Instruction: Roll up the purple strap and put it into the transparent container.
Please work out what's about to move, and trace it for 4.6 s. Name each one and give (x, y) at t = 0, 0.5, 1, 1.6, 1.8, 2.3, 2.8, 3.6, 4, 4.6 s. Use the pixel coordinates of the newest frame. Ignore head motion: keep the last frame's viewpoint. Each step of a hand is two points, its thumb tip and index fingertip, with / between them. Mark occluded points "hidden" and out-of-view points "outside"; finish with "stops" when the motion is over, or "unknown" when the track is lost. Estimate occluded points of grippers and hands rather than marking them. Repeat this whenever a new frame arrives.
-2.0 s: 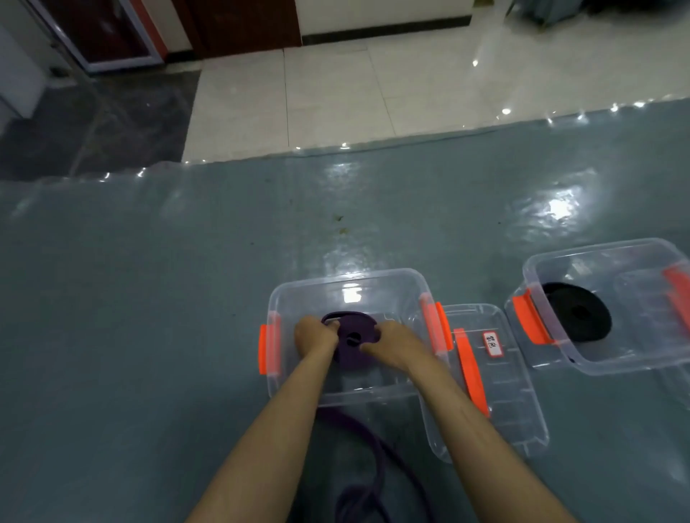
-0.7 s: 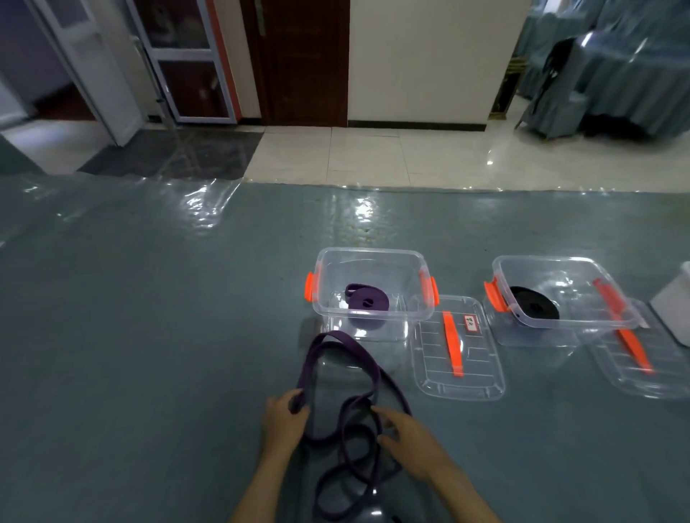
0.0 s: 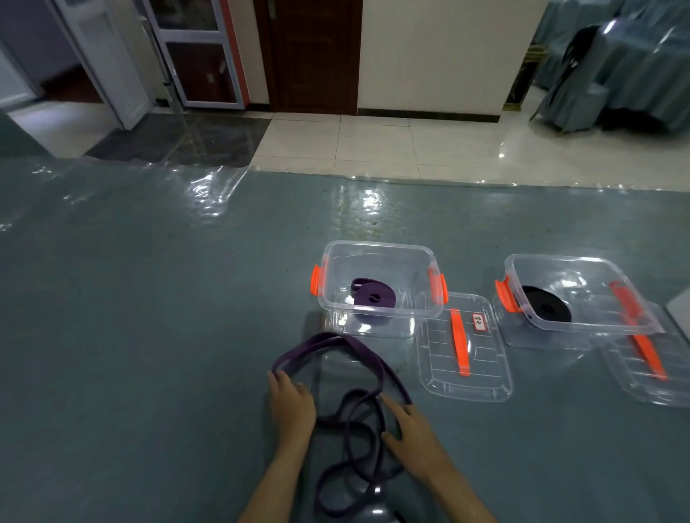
purple strap: (350, 415) (336, 404) (346, 404) (342, 392) (352, 387) (320, 389) (383, 342) (383, 323) (393, 309) (382, 301)
left hand: (293, 384)/(274, 372) (246, 383)/(240, 354) (292, 426)/(298, 411) (399, 410)/(394, 388) (398, 401)/(393, 367) (400, 374)/(399, 354) (408, 349)/(398, 328) (401, 326)/(396, 295) (405, 324)/(390, 297) (374, 310)/(374, 296)
right hand: (383, 434)/(382, 391) (387, 442)/(390, 432) (412, 456)/(398, 443) (413, 397)/(400, 378) (417, 387)/(401, 360) (397, 364)/(388, 342) (420, 325)/(422, 321) (416, 306)/(405, 294) (419, 302)/(417, 292) (388, 320)/(396, 297)

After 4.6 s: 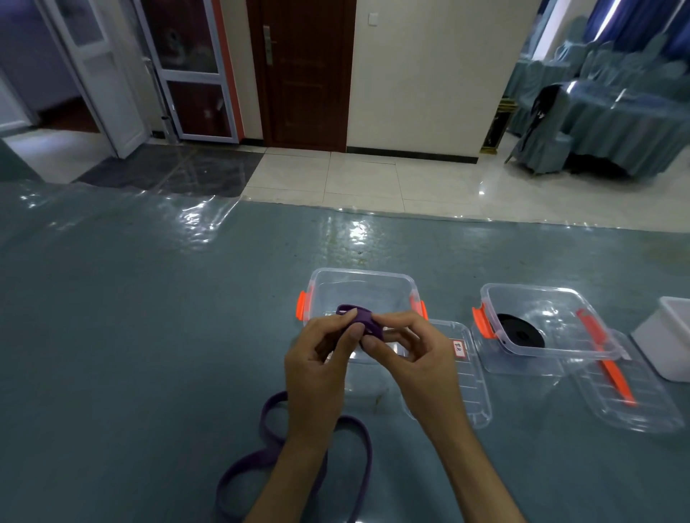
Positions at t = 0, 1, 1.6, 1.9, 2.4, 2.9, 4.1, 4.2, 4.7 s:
purple strap: (365, 326) (376, 335) (365, 328) (371, 317) (371, 322) (371, 321) (402, 303) (397, 308) (378, 320)
left hand: (354, 328)/(354, 316) (379, 344)/(374, 315) (363, 330)/(353, 309) (369, 332)/(354, 304) (361, 332)/(353, 308) (365, 331)/(355, 302) (388, 310)/(383, 284) (385, 315)/(380, 282) (370, 313)/(356, 291)
right hand: (366, 337)/(374, 317) (389, 328)/(395, 311) (382, 324)/(384, 318) (386, 314)/(390, 298) (377, 328)/(389, 311) (377, 320)/(386, 305) (423, 294)/(429, 280) (417, 303)/(423, 298) (403, 313)/(415, 314)

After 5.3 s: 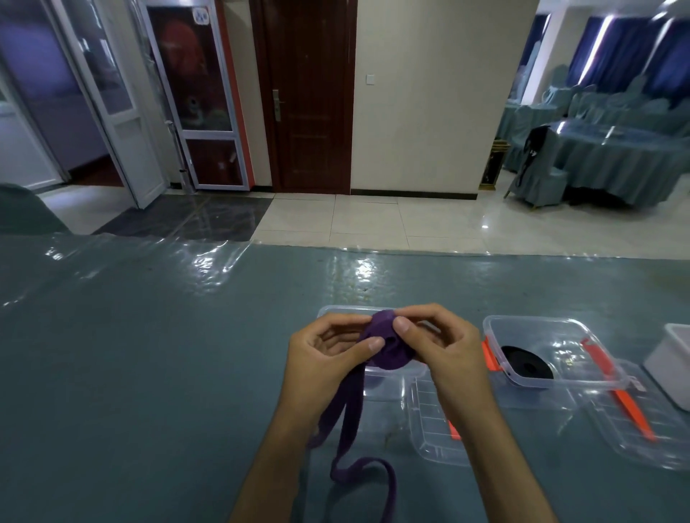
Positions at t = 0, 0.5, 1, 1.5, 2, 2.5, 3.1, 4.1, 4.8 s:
purple strap: (387, 341) (379, 333) (385, 340) (384, 330) (375, 319) (376, 306) (395, 297) (404, 313) (400, 322)
left hand: (383, 338)/(369, 314) (377, 337)/(355, 305) (379, 331)/(362, 306) (367, 329)/(355, 312) (361, 317)/(348, 286) (364, 301)/(349, 275) (379, 305)/(369, 267) (389, 301)/(372, 283) (391, 306)/(375, 283)
right hand: (398, 320)/(398, 310) (399, 322)/(407, 319) (395, 323)/(408, 315) (393, 321)/(404, 301) (387, 311)/(406, 308) (395, 291)/(410, 283) (419, 293)/(424, 269) (420, 288)/(425, 275) (412, 313)/(431, 296)

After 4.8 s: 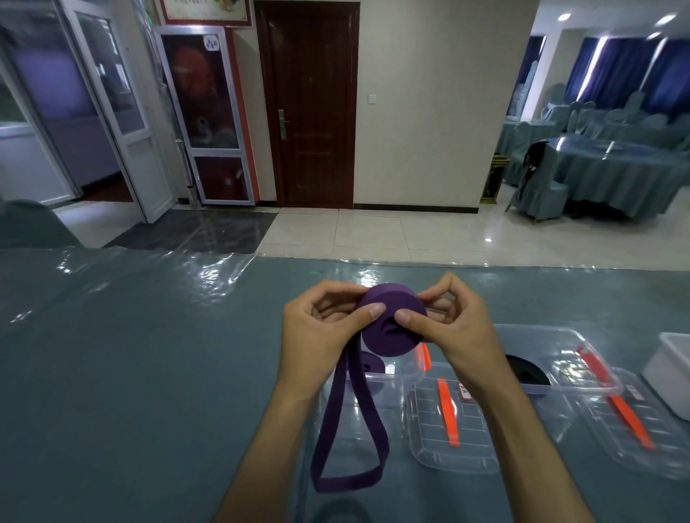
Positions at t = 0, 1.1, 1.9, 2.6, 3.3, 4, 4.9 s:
purple strap: (389, 321) (375, 329) (370, 324) (374, 343) (373, 350) (357, 360) (382, 347)
left hand: (381, 307)/(367, 286) (360, 311)/(349, 295) (353, 315)/(346, 298) (359, 330)/(355, 306) (361, 338)/(345, 316) (350, 350)/(334, 318) (308, 414)/(306, 406)
right hand: (400, 312)/(418, 298) (384, 320)/(410, 316) (385, 310)/(400, 300) (379, 328)/(393, 317) (388, 330)/(388, 308) (366, 335)/(359, 320) (387, 327)/(391, 302)

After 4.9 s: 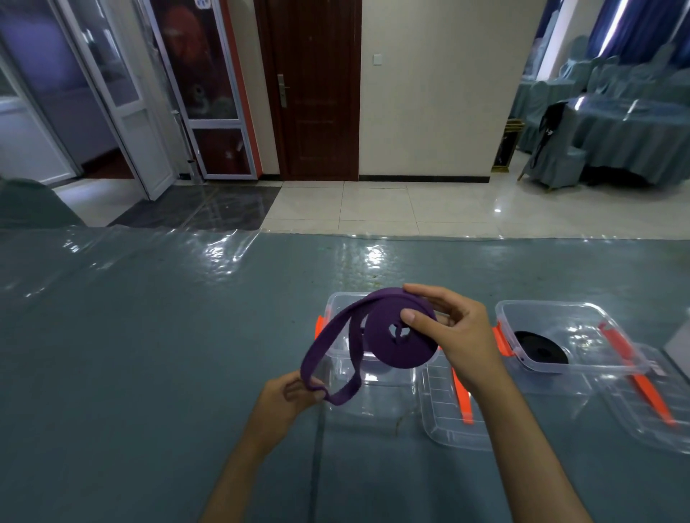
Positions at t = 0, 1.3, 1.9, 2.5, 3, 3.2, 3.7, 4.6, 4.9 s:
purple strap: (397, 330) (385, 355) (387, 346) (383, 343) (387, 350) (391, 351) (388, 347) (373, 358) (380, 347)
left hand: (319, 398)/(317, 389) (373, 353)/(367, 333) (375, 339)/(364, 310) (364, 336)/(353, 308) (368, 341)/(348, 316) (373, 344)/(354, 326) (365, 341)/(357, 313) (346, 339)/(335, 324) (354, 341)/(335, 329)
right hand: (404, 311)/(408, 284) (384, 347)/(386, 322) (392, 334)/(390, 306) (393, 333)/(407, 312) (398, 320)/(413, 315) (399, 315)/(399, 303) (397, 330)/(405, 310) (376, 338)/(392, 328) (385, 331)/(394, 309)

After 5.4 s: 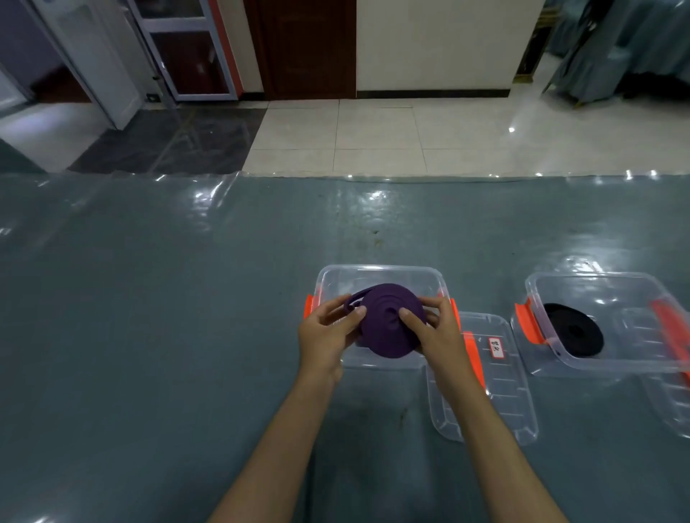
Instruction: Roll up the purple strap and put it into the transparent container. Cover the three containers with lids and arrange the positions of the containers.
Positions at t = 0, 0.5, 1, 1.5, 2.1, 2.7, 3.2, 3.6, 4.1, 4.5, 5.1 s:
purple strap: (389, 320) (382, 316) (377, 318) stops
clear lid with orange handle and label: (482, 375) (482, 375) (482, 375) (482, 375) (485, 385) (500, 470) (455, 359) (383, 310) stops
left hand: (365, 312)/(354, 298) (368, 306)/(361, 298) (361, 309)/(354, 303) (359, 340)/(358, 343) (345, 390)/(347, 339) (336, 392)/(347, 343) (334, 368)/(338, 345) (335, 314)/(319, 287) (321, 317)/(306, 295) (322, 319)/(313, 304) (387, 400)/(376, 364)
right hand: (400, 309)/(412, 300) (392, 324)/(393, 316) (389, 325)/(389, 326) (472, 344)/(467, 333) (474, 390)/(486, 384) (487, 489)/(510, 480) (453, 370)/(460, 355) (390, 317)/(381, 298) (437, 320)/(444, 288) (444, 316)/(451, 300) (503, 395)/(493, 382)

